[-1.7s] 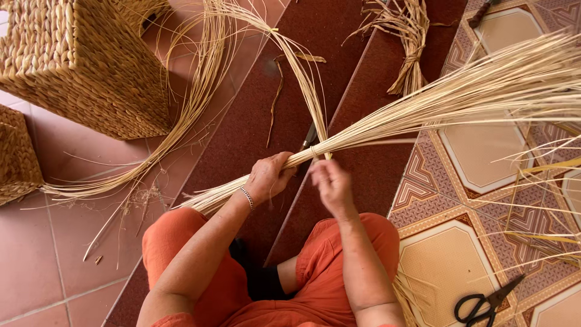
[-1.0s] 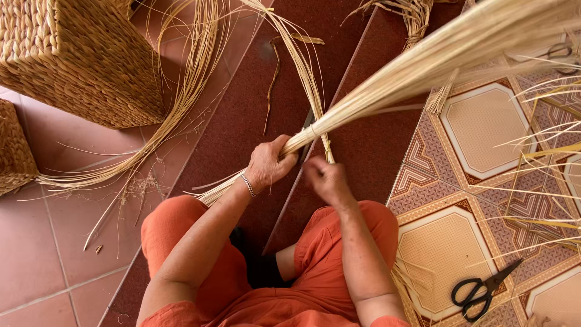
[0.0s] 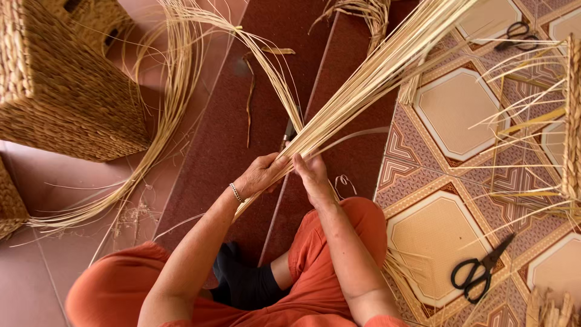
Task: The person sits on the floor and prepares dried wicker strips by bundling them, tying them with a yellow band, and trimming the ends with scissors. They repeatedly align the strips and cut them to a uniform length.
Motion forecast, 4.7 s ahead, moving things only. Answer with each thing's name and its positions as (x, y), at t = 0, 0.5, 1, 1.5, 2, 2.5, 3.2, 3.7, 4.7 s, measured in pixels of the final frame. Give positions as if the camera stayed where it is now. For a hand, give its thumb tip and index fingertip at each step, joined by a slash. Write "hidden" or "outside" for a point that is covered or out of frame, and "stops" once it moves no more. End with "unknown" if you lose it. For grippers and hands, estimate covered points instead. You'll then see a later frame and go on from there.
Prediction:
large bundle of wicker strips: (363, 89) (354, 126) (347, 137) (347, 146) (345, 147) (348, 149) (351, 150) (339, 155) (291, 143)
left hand: (285, 158)/(290, 165) (292, 173)/(291, 164) (286, 220)/(284, 224) (289, 208)/(296, 222) (290, 188)/(285, 169) (261, 169)/(260, 176) (297, 230)/(297, 223) (294, 230)/(293, 221) (268, 198)/(273, 211)
right hand: (294, 153)/(291, 140) (327, 144)/(318, 140) (349, 134)/(334, 125) (338, 143)/(328, 137) (340, 143)/(330, 144) (341, 147)/(333, 147) (344, 145)/(339, 137) (337, 146)/(335, 142) (308, 155)/(306, 160)

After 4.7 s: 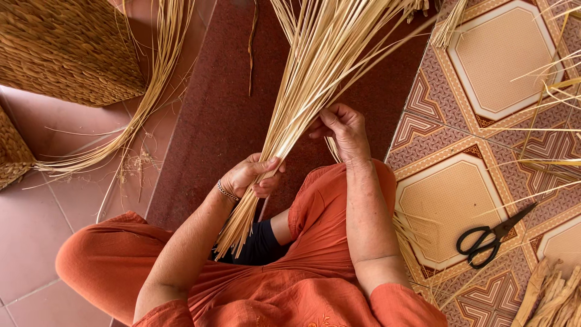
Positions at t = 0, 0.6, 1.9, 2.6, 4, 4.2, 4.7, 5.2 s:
large bundle of wicker strips: (304, 95) (292, 79) (347, 97) (355, 99) (350, 89) (351, 89) (361, 94) (391, 92)
small bunch of wicker strips: hidden hidden hidden (322, 74) (321, 72) (317, 78) (172, 47) (85, 69)
left hand: (275, 158)/(280, 171) (265, 155)/(271, 166) (299, 159)/(301, 158) (292, 137)/(297, 137) (297, 134)/(300, 136) (294, 131)/(297, 135) (186, 90)/(199, 89) (100, 92)/(110, 90)
right hand: (323, 111)/(320, 116) (344, 107)/(337, 104) (334, 105)/(341, 98) (335, 100)/(367, 104) (325, 100)/(326, 102) (327, 99)/(329, 96) (349, 85)/(343, 90) unknown

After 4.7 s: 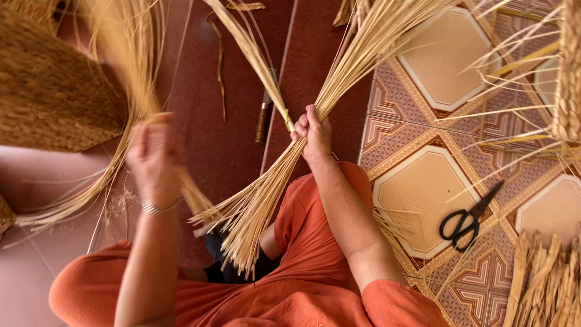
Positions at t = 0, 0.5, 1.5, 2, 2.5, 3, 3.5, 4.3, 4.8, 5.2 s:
large bundle of wicker strips: (322, 109) (345, 104) (421, 87) stops
small bunch of wicker strips: (141, 91) (57, 122) (254, 100) (208, 124) (195, 130) (203, 131) (210, 144) (207, 154) stops
left hand: (159, 128)/(171, 126) (74, 141)/(84, 138) (207, 133)/(207, 125) (138, 155)/(136, 147) (189, 124)/(184, 105) (231, 110)/(230, 105) (243, 122)/(243, 117) (245, 131)/(247, 128) stops

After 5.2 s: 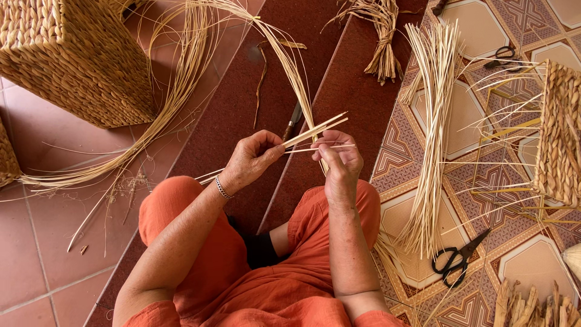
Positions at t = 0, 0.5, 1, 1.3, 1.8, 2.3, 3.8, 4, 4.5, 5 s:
small bunch of wicker strips: (245, 162) (249, 165) (244, 149) (225, 119) (206, 108) (233, 158) (201, 168) (215, 151) (293, 127) (309, 132)
left hand: (281, 149)/(280, 147) (280, 153)/(282, 155) (272, 129)/(280, 130) (253, 94)/(262, 95) (245, 87)/(247, 82) (269, 141)/(273, 140) (283, 154)/(282, 150) (286, 147)/(283, 140) (275, 129)/(268, 129) (279, 129)/(271, 132)
right hand: (323, 147)/(325, 137) (317, 157)/(314, 154) (286, 152)/(282, 146) (247, 158)/(238, 154) (256, 160)/(256, 140) (317, 128)/(319, 126) (308, 145)/(299, 139) (345, 131)/(338, 133) (438, 137)/(430, 139) (458, 146)/(448, 145)

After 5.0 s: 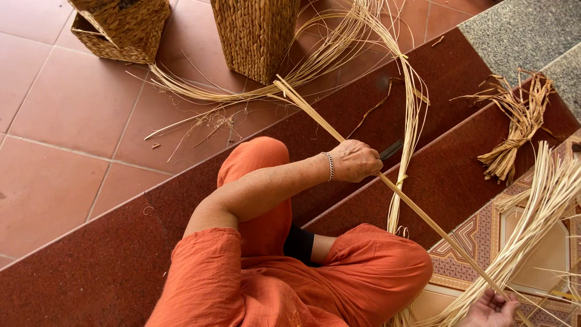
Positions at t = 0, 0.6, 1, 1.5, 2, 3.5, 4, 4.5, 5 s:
small bunch of wicker strips: (395, 189) (396, 193) (407, 196) (419, 210) (420, 212) (410, 219) (422, 230) (373, 217) (340, 216)
left hand: (376, 172)/(367, 169) (392, 187)/(383, 184) (394, 183)/(402, 169) (371, 140)/(376, 136) (350, 126)/(348, 124) (333, 97)/(330, 102) (293, 74)/(290, 82) (364, 210)/(371, 200) (333, 181)/(333, 190)
right hand: (536, 300)/(525, 292) (421, 225)/(431, 213) (415, 215)/(414, 211) (428, 231)/(426, 226) (429, 233)/(430, 228) (421, 241)/(423, 237) (431, 251)/(432, 246) (384, 242)/(385, 235) (346, 249)/(360, 239)

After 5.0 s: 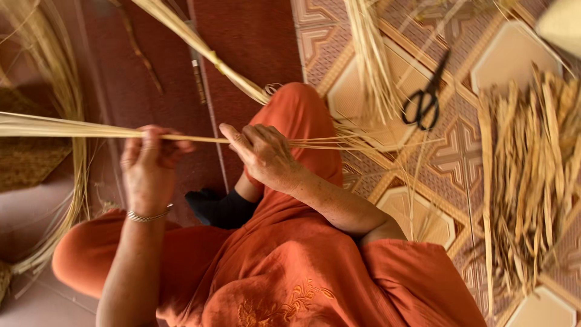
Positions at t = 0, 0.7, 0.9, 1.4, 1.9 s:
small bunch of wicker strips: (195, 138) (205, 149) (192, 146) (167, 139) (92, 168)
left hand: (148, 131)/(160, 135) (192, 149)/(207, 145) (168, 142)/(181, 144) (185, 144)/(200, 134) (115, 165)/(128, 162)
right hand: (238, 144)/(227, 127) (217, 156)/(216, 147) (215, 148)/(216, 142) (222, 147)/(228, 143) (328, 46)/(324, 41)

